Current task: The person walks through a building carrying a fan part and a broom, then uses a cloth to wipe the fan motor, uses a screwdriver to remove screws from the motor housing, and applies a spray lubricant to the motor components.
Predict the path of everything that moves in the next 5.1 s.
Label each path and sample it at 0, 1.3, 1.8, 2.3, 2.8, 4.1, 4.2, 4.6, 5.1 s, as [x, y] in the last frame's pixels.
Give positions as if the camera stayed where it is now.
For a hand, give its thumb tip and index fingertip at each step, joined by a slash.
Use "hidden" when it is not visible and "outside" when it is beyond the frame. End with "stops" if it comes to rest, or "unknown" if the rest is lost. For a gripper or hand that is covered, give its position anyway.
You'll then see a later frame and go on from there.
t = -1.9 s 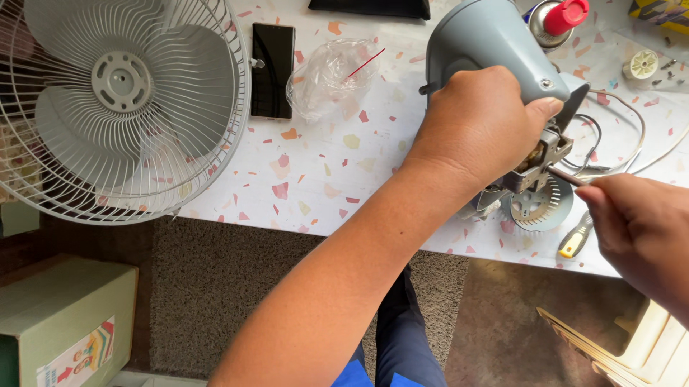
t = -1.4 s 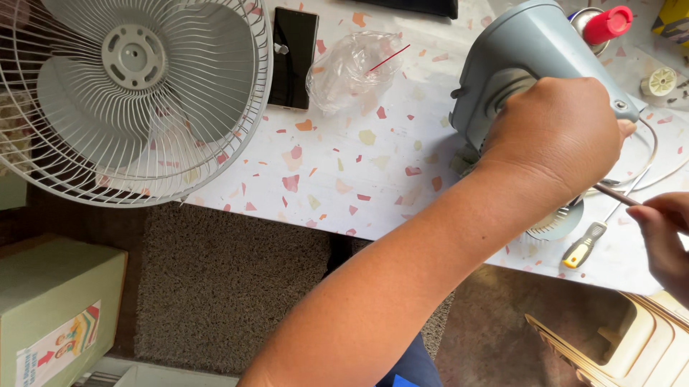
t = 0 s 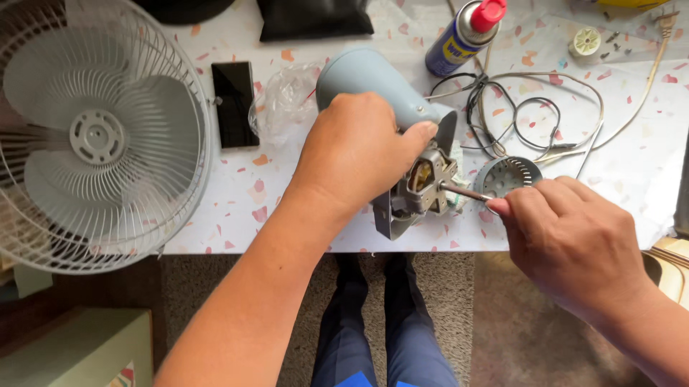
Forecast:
gray fan motor assembly: [393, 140] [404, 150] [395, 150] [400, 150] [403, 153] [404, 146] [405, 145] [396, 145] [388, 146]
left hand: [429, 124]/[381, 148] [460, 182]/[411, 191] [429, 213]/[396, 173] [428, 230]/[381, 188] [432, 233]/[411, 179] [437, 224]/[412, 165] [436, 227]/[412, 166] [428, 224]/[396, 167] [418, 224]/[384, 170]
right hand: [498, 197]/[527, 216] [483, 243]/[496, 237] [456, 242]/[478, 253] [457, 252]/[478, 265] [482, 231]/[491, 261] [490, 231]/[501, 241] [487, 235]/[500, 246] [483, 216]/[493, 235] [482, 229]/[493, 242]

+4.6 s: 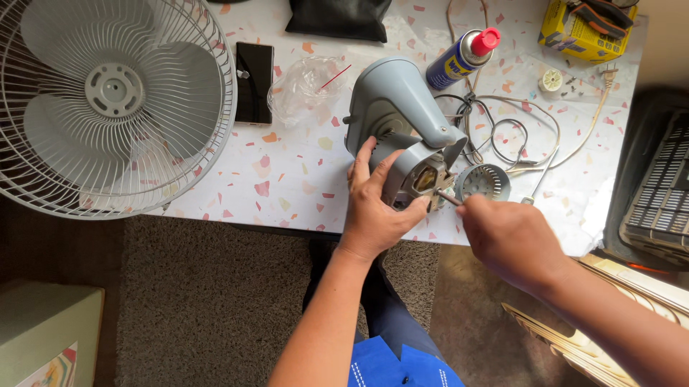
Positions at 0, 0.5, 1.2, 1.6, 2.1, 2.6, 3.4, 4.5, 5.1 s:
gray fan motor assembly: [405, 134] [400, 133] [398, 132] [397, 135] [403, 137] [403, 136] [404, 134] [383, 129] [383, 101]
left hand: [425, 201]/[405, 151] [417, 200]/[394, 152] [414, 194]/[389, 148] [408, 199]/[387, 151] [419, 203]/[398, 153] [419, 199]/[399, 149] [420, 200]/[399, 151] [392, 166]/[355, 122] [369, 81]/[344, 69]
right hand: [468, 201]/[473, 219] [467, 210]/[475, 221] [460, 189]/[454, 218] [447, 202]/[459, 226] [455, 210]/[470, 231] [471, 213]/[483, 225] [476, 215]/[488, 226] [476, 150]/[451, 168] [389, 172]/[416, 134]

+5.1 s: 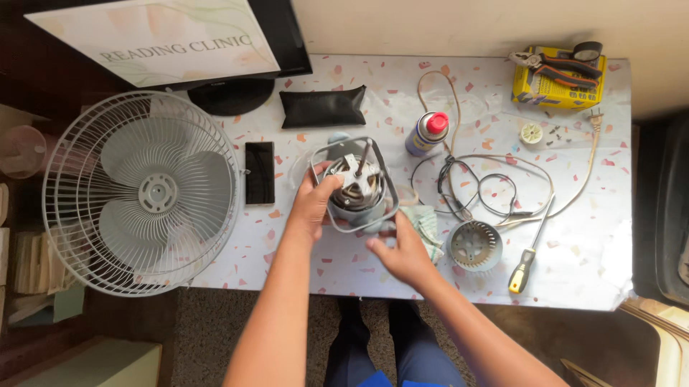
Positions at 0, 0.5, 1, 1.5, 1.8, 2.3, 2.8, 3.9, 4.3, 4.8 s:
gray fan motor assembly: [353, 185] [376, 188] [377, 186] [377, 186] [377, 186] [377, 186] [377, 186] [388, 191] [388, 194] [322, 241]
blue WD-40 spray can: [425, 135] [425, 135] [445, 139] [486, 226] [465, 227] [446, 237] [437, 254] [449, 286] [479, 277] [485, 221]
red spray can cap: [436, 123] [436, 123] [453, 130] [485, 262] [436, 226] [415, 228] [418, 235] [430, 259] [476, 241] [499, 184]
left hand: [337, 173]/[322, 161] [366, 179]/[342, 165] [379, 289]/[373, 276] [499, 289]/[458, 224] [456, 256]/[429, 212] [430, 237]/[413, 223] [434, 265]/[408, 261] [407, 178]/[388, 158] [378, 203]/[378, 203] [301, 258]/[298, 252]
right hand: [367, 243]/[392, 205] [459, 205]/[451, 203] [425, 162]/[442, 126] [471, 250]/[501, 227] [455, 271]/[519, 245] [445, 287]/[483, 247] [433, 279]/[449, 240] [445, 312]/[457, 273] [469, 301]/[485, 265] [470, 242]/[494, 207]

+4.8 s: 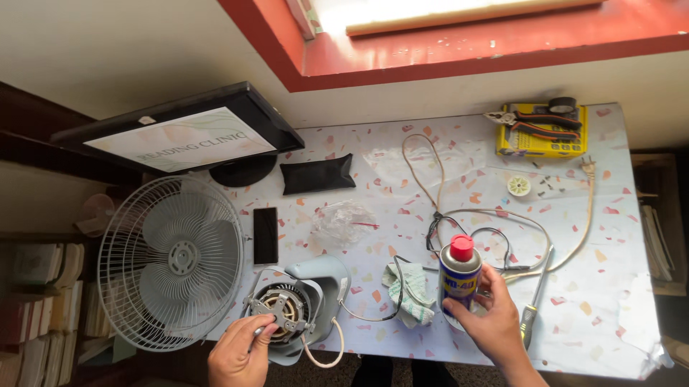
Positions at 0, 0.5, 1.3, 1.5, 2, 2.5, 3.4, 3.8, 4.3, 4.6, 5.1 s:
gray fan motor assembly: [296, 306] [309, 291] [313, 297] stops
blue WD-40 spray can: [459, 279] [412, 206] [410, 204] [410, 204] [410, 204] [412, 206] [407, 214] [409, 206] [408, 219] [410, 218] [413, 217]
red spray can cap: [461, 247] [410, 200] [412, 200] [412, 200] [412, 200] [412, 200] [406, 195] [443, 194] [482, 194] stops
thin red spray straw: [364, 225] [364, 225] [368, 232] [385, 242] [432, 255] [438, 212] [391, 222] [453, 183] [447, 220] [429, 224] [419, 219]
crumpled clear plastic bag: [341, 225] [341, 225] [341, 225] [352, 226] [360, 228] stops
left hand: [275, 324]/[273, 318] [317, 318]/[318, 315] [301, 262]/[297, 244] [355, 245]/[369, 225] [372, 242]/[378, 212] [428, 227]/[397, 190] [422, 217]/[401, 192] [424, 216]/[398, 190] [425, 238]/[390, 204] [406, 230]/[405, 204] [413, 221]/[413, 211]
right hand: [447, 301]/[473, 264] [405, 221]/[416, 194] [387, 241]/[395, 244] [400, 252]/[403, 250] [446, 279]/[450, 279] [445, 234]/[436, 226] [411, 196]/[409, 205] [465, 187]/[464, 185] [448, 241]/[442, 232] [436, 223]/[433, 221] [424, 218]/[421, 217]

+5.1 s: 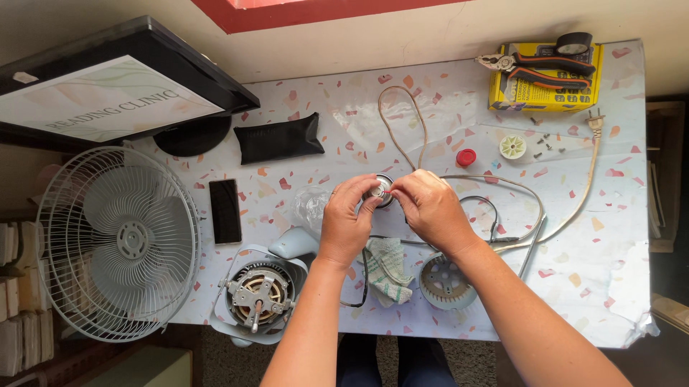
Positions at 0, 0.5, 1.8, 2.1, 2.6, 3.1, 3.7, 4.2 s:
blue WD-40 spray can: [380, 191] [380, 191] [380, 190] [380, 192] [380, 190] [377, 189] [406, 245] [448, 320]
thin red spray straw: [388, 192] hidden hidden hidden hidden [418, 191] [425, 184] [472, 252]
left hand: [380, 196]/[380, 183] [382, 195]/[381, 185] [383, 193]/[383, 186] [383, 193]/[382, 185] [382, 192]/[381, 184] [388, 211]/[367, 164] [429, 280]/[370, 219] [236, 348]/[231, 346]
right hand: [395, 190]/[392, 189] [395, 191]/[391, 190] [394, 189]/[400, 196] [392, 190]/[393, 195] [389, 186]/[396, 189] [441, 221]/[437, 212] [385, 250]/[434, 219] [430, 325]/[499, 291]

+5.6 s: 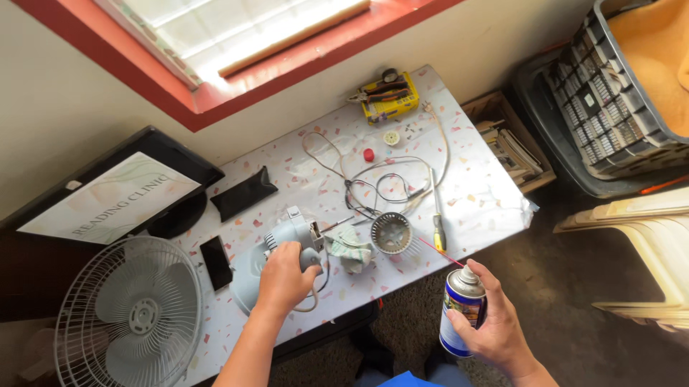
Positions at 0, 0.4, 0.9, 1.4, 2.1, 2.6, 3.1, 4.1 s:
gray fan motor assembly: [278, 260] [320, 245] [339, 243] [356, 206] [506, 212] [515, 215] [503, 210] [494, 213]
blue WD-40 spray can: [462, 312] [488, 317] [473, 306] [555, 328] outside [613, 261] [577, 234] [553, 216]
thin red spray straw: [437, 249] [454, 259] [446, 258] [539, 264] [665, 266] [587, 211] [559, 195] [535, 182]
left hand: [318, 269]/[298, 267] [345, 288]/[339, 276] [355, 276]/[338, 262] [301, 188]/[317, 196] [472, 174]/[484, 194] [484, 179]/[484, 202] [471, 176]/[469, 199] [463, 180]/[462, 199]
right hand: [453, 315]/[470, 266] [475, 324]/[488, 275] [457, 321]/[473, 274] [538, 332]/[572, 285] [673, 336]/outside [583, 266]/[619, 232] [550, 240]/[582, 210] [532, 223]/[553, 191]

